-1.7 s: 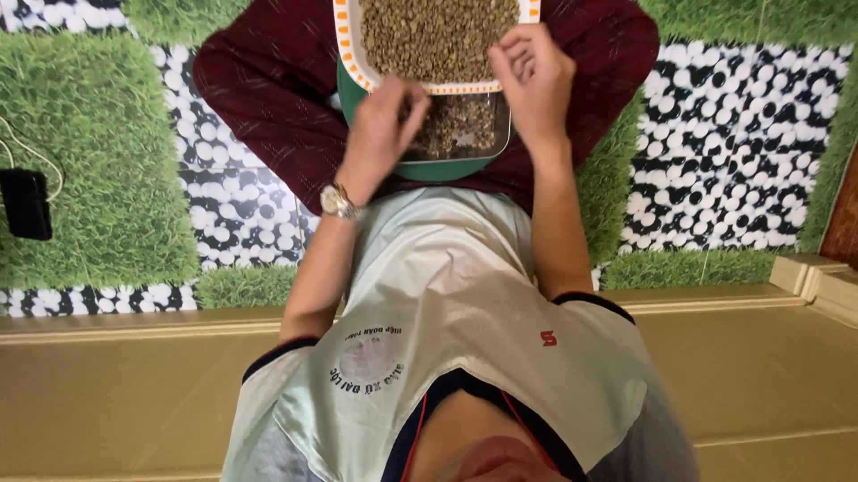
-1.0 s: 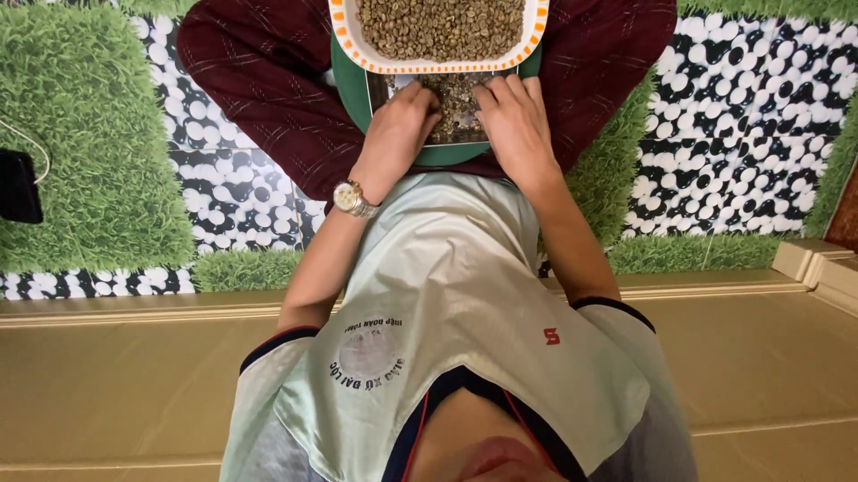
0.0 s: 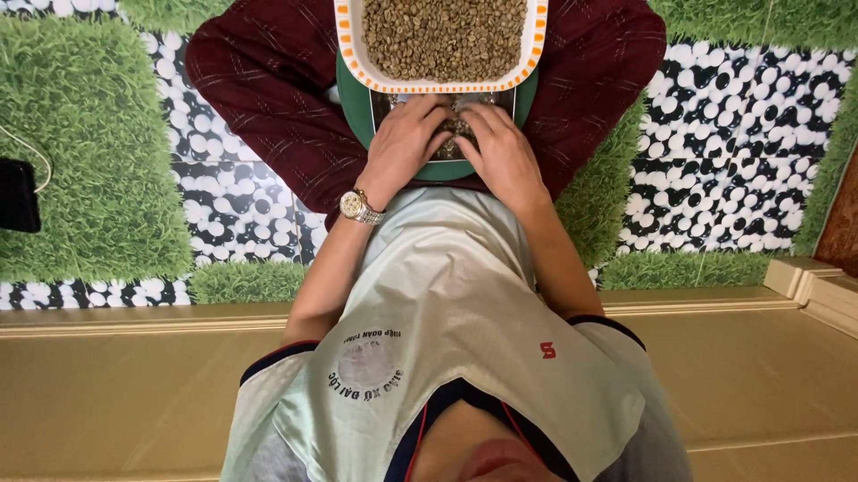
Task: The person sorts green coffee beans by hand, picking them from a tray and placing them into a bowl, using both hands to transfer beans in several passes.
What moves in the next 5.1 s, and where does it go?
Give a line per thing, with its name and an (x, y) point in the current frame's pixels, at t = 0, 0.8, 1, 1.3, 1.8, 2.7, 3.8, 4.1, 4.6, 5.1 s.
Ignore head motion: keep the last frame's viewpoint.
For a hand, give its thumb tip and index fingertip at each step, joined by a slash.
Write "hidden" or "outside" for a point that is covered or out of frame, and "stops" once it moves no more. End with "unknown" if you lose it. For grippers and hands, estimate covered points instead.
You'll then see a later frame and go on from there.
left hand: (447, 130)/(448, 117) (416, 146)/(419, 134) (416, 143)/(418, 134) (421, 142)/(423, 132) (419, 141)/(423, 122) (428, 128)/(435, 91) (436, 134)/(433, 116) (439, 139)/(434, 126) (441, 139)/(439, 126) (441, 134)/(439, 121)
right hand: (455, 136)/(460, 112) (452, 158)/(454, 123) (476, 142)/(465, 120) (456, 138)/(449, 118) (451, 133)/(450, 122) (448, 132)/(452, 124) (453, 133)/(459, 134) (452, 130)/(459, 128) (452, 132)/(458, 127) (457, 124)/(463, 123)

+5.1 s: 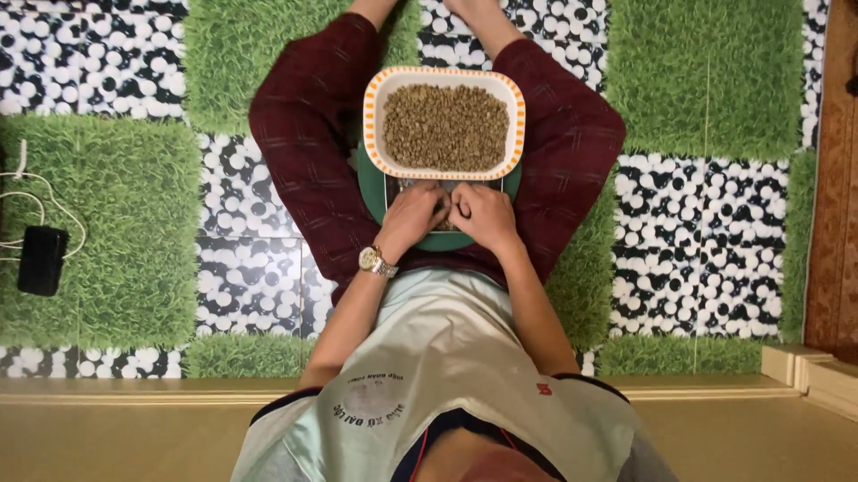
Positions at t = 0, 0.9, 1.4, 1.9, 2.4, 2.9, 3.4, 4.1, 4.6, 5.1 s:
left hand: (443, 214)/(442, 205) (444, 197)/(440, 192) (442, 192)/(441, 189) (446, 181)/(446, 173) (456, 175)/(444, 144) (447, 176)/(449, 157) (443, 170)/(442, 163) (448, 168)/(437, 164) (455, 160)/(436, 166) (442, 170)/(447, 159)
right hand: (456, 206)/(461, 205) (455, 192)/(460, 192) (455, 190)/(461, 191) (460, 180)/(464, 180) (490, 100)/(501, 121) (478, 173)/(475, 160) (482, 169)/(477, 158) (479, 165)/(478, 165) (477, 171)/(475, 169) (478, 172)/(475, 161)

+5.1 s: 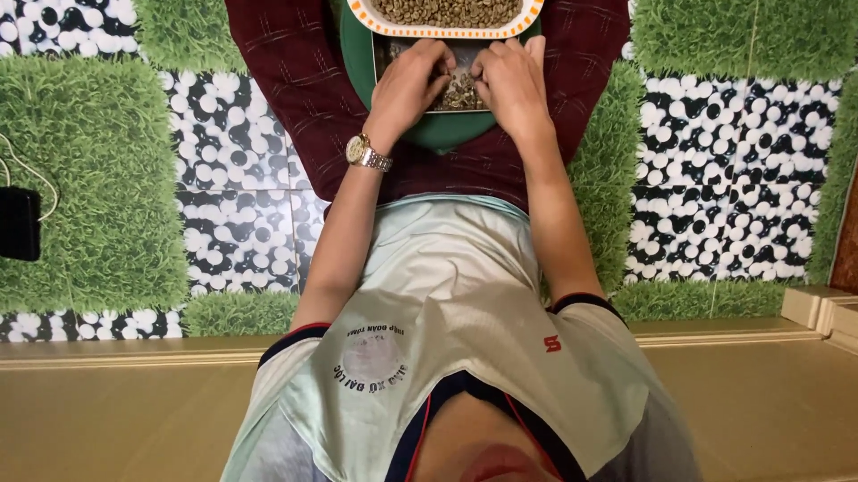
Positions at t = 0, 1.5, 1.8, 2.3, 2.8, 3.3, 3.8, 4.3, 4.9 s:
white bowl with orange-striped rim: (445, 12) (445, 12) (445, 12) outside outside outside (437, 25) (437, 10) (437, 10)
left hand: (440, 83)/(445, 66) (448, 67)/(432, 89) (452, 80)/(441, 84) (428, 46)/(441, 38) (427, 40)/(426, 19) (422, 43)/(426, 29) (424, 44)/(426, 26) (437, 57)/(434, 51) (430, 95)/(428, 82)
right hand: (483, 87)/(479, 72) (469, 42)/(468, 40) (467, 31)/(470, 25) (461, 59)/(464, 59) (463, 58)/(464, 43) (460, 55)/(459, 45) (458, 49)/(456, 37) (452, 76)/(452, 71) (451, 86)/(452, 81)

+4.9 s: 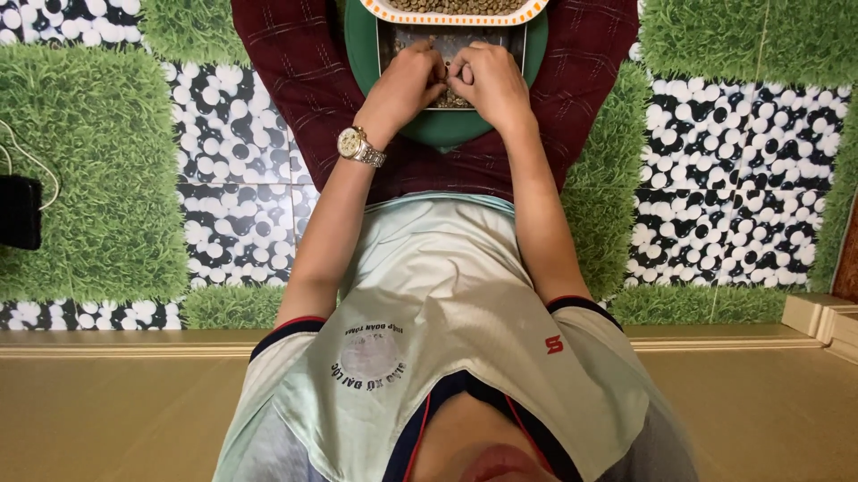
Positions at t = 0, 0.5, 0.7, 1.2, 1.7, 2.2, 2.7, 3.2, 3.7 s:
left hand: (436, 92)/(434, 79) (440, 74)/(438, 66) (439, 78)/(441, 69) (443, 85)/(442, 77) (448, 69)/(438, 69) (400, 14)/outside (399, 78)/(404, 71) (408, 70)/(405, 72) (410, 67)/(415, 58)
right hand: (457, 83)/(459, 78) (464, 68)/(465, 65) (465, 73)/(465, 67) (470, 31)/(468, 26) (463, 87)/(461, 72) (458, 95)/(457, 82) (456, 100)/(453, 90) (471, 88)/(465, 84) (481, 3)/outside

